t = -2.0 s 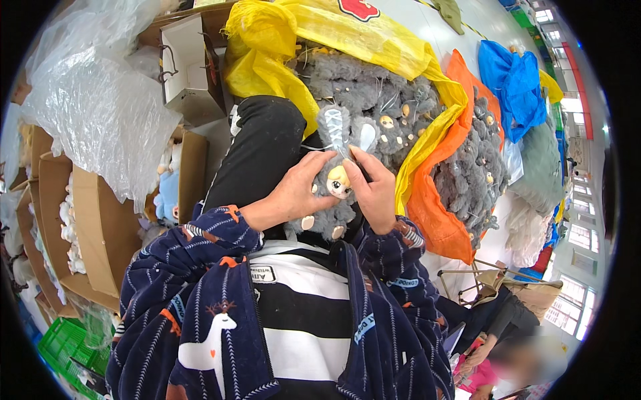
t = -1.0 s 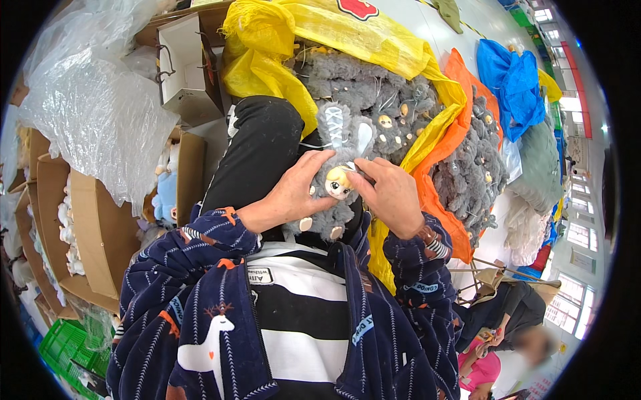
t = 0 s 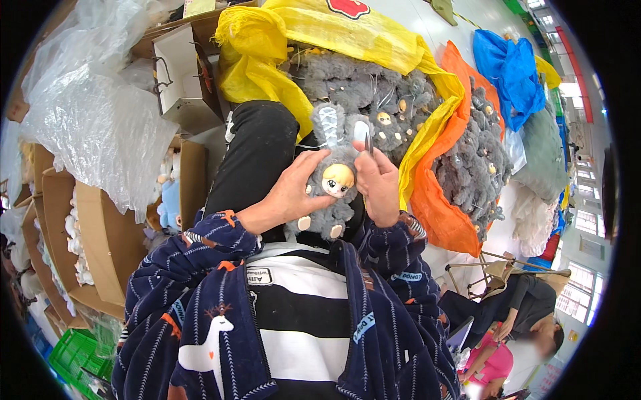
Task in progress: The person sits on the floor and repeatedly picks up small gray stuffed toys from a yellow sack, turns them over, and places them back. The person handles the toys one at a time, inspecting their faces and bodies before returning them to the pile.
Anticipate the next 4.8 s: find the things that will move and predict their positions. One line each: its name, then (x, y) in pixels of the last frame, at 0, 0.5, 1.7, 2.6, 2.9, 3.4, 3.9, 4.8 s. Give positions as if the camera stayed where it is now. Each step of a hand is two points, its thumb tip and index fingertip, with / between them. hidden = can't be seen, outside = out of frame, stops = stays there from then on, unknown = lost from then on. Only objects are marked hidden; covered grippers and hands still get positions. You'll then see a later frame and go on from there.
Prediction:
small thread snips: (368, 143) (357, 158) (341, 175) (338, 171) (342, 170) (338, 175) (334, 167) (403, 165)
left hand: (331, 199)/(330, 152) (331, 200)/(328, 152) (331, 199)/(329, 152) (330, 197)/(326, 151) (331, 197)/(327, 151) (332, 198)/(328, 151) (332, 199)/(326, 152) (324, 206)/(323, 181)
right hand: (354, 159)/(349, 152) (340, 175)/(340, 166) (340, 179)/(353, 177) (338, 177)/(348, 174) (339, 177)/(344, 164) (341, 180)/(350, 174) (341, 169)/(347, 166) (383, 162)/(383, 163)

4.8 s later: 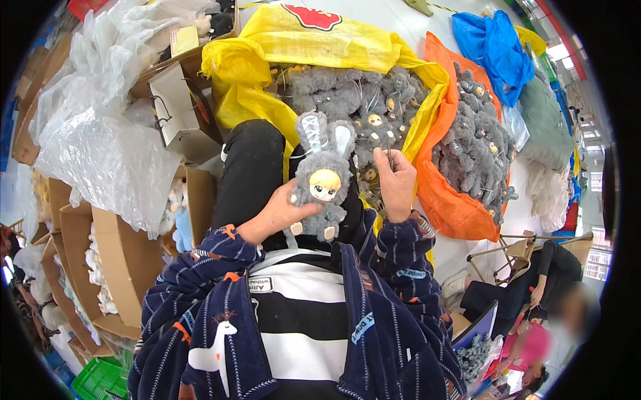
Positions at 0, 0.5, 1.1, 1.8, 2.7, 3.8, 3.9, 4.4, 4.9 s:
gray plush bunny doll: (322, 186) (321, 188) (300, 167) (291, 156) hidden hidden hidden hidden hidden
gray plush bunny doll: (377, 127) (377, 127) (377, 127) (377, 127) (375, 128) (324, 130) (322, 128) (318, 160) (329, 197)
small thread snips: (390, 157) (364, 163) (380, 184) (327, 197) hidden (339, 171) (338, 169) (349, 205) (386, 161)
left hand: (321, 208)/(318, 186) (321, 209)/(318, 188) (305, 186)/(310, 170) (298, 201)/(307, 183) (309, 168)/(314, 162) (317, 166)/(319, 160) (318, 163)/(320, 157) (314, 191)/(314, 178) (319, 223)/(326, 203)
right hand: (368, 157)/(371, 159) (347, 165)/(348, 166) (358, 183)/(360, 175) (316, 199)/(321, 189) (369, 149)/(376, 144) (331, 173)/(340, 150) (327, 171)/(337, 147) (335, 211)/(341, 199) (361, 154)/(360, 152)

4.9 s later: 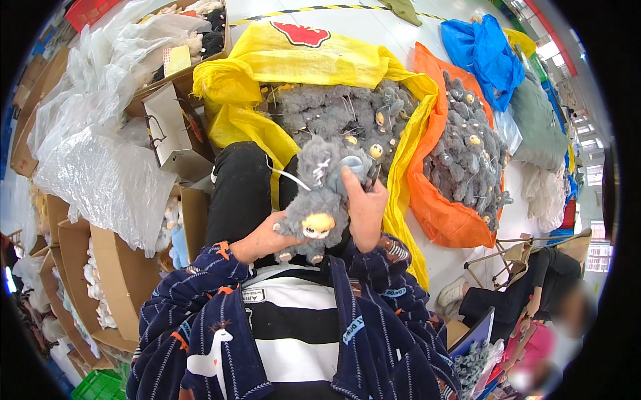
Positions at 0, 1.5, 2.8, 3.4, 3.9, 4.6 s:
gray plush bunny doll: (317, 215) (300, 223) (296, 227) (298, 214) (305, 188) (296, 175)
small thread snips: (372, 178) hidden (351, 204) hidden hidden (329, 211)
left hand: (308, 240)/(315, 220) (317, 213)/(321, 191) (295, 190)/(304, 184) (299, 236)/(293, 215) (310, 212)/(314, 195) (306, 197)/(308, 184)
right hand: (346, 172)/(346, 170) (332, 192)/(328, 191) (330, 200)/(331, 190) (317, 221)/(325, 224) (328, 200)/(332, 197) (323, 213)/(325, 213)

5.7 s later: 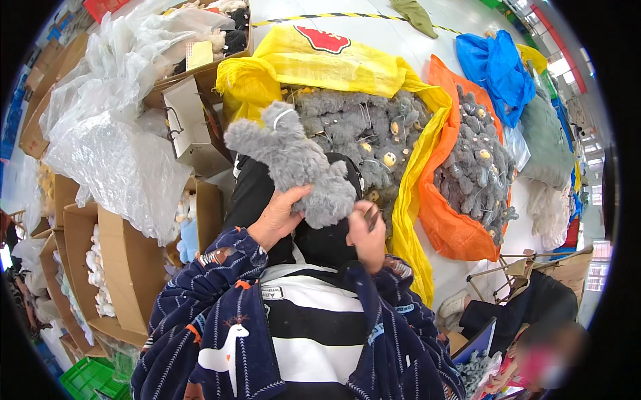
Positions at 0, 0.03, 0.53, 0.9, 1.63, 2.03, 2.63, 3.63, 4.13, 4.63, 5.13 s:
gray plush bunny doll: (297, 165) (300, 166) (322, 179) (507, 140) hidden hidden hidden hidden hidden hidden hidden
gray plush bunny doll: hidden hidden hidden hidden (367, 183) (380, 160) (336, 210) (316, 174) (299, 167) (304, 182) (492, 149)
small thread snips: (373, 215) (374, 212) (364, 204) (444, 201) hidden hidden hidden (359, 212) (331, 233) (351, 215) (450, 201)
left hand: (310, 188)/(315, 176) (312, 191)/(316, 178) (309, 180)/(316, 178) (310, 181)/(318, 178) (316, 193)/(320, 193) (311, 176)/(326, 184) (326, 236)/(324, 203) (318, 199)/(319, 188) (302, 180)/(308, 161) (309, 189)/(308, 172) (306, 179)/(313, 173)
right hand: (344, 216)/(348, 198) (349, 213)/(353, 195) (349, 211)/(344, 205) (455, 178)/(450, 172) (357, 186)/(363, 193) (391, 175)/(391, 167) (359, 179)/(353, 172) (345, 214)/(342, 218) (330, 229)/(328, 223) (328, 224)/(336, 204) (466, 183)/(463, 175)

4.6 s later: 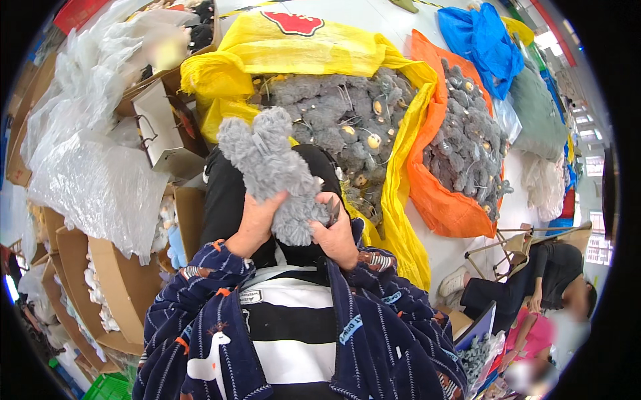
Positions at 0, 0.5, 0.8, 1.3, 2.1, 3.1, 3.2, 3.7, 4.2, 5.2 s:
gray plush bunny doll: (277, 180) (484, 126) hidden hidden hidden hidden hidden hidden hidden hidden
gray plush bunny doll: hidden hidden (338, 155) (339, 156) (300, 192) (310, 204) (308, 202) (303, 184) (299, 166) (276, 179)
small thread snips: (333, 210) (440, 184) hidden hidden (357, 180) hidden hidden hidden (336, 215) hidden
left hand: (283, 188)/(281, 169) (280, 177)/(287, 169) (291, 189)/(297, 184) (294, 189)/(301, 186) (305, 217)/(303, 179) (307, 228)/(295, 187) (304, 220)/(295, 183) (303, 215)/(299, 187) (297, 196)/(300, 177) (263, 167)/(283, 161)
right hand: (308, 222)/(315, 199) (456, 163)/(452, 155) (341, 140)/(346, 138) (341, 145)/(344, 148) (337, 183)/(334, 171) (354, 179)/(344, 173) (352, 185)/(339, 180) (316, 208)/(322, 203) (319, 216)/(318, 201) (310, 216)/(319, 191)

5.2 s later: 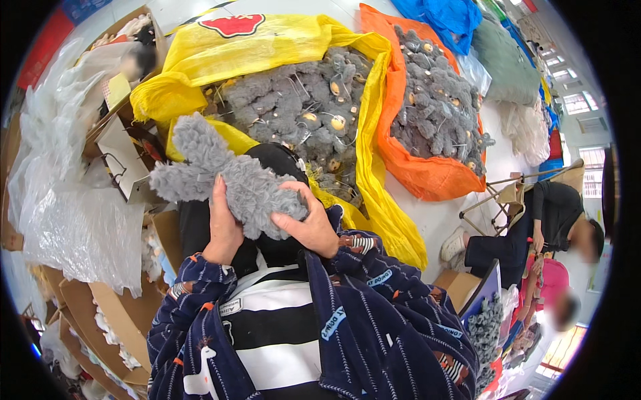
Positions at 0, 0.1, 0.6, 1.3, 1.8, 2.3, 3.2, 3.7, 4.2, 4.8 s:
gray plush bunny doll: (240, 185) (250, 185) (442, 81) hidden hidden hidden hidden hidden hidden hidden
gray plush bunny doll: (338, 124) (338, 124) (338, 124) (334, 125) (259, 187) (262, 222) (253, 230) (247, 235) (274, 205) (259, 170)
left hand: (222, 177)/(241, 166) (231, 174)/(251, 168) (244, 182)/(252, 175) (260, 192)/(266, 185) (251, 200)/(241, 164) (244, 198)/(254, 191) (219, 207)/(226, 194) (216, 207)/(225, 198) (265, 255)/(264, 218) (262, 197)/(263, 180)
right hand: (276, 216)/(281, 188) (297, 203)/(297, 181) (380, 120)/(378, 117) (337, 125)/(338, 127) (298, 186)/(285, 175) (271, 199)/(269, 188) (267, 205)/(265, 195) (255, 218)/(251, 204) (287, 175)/(284, 170) (290, 202)/(292, 191)

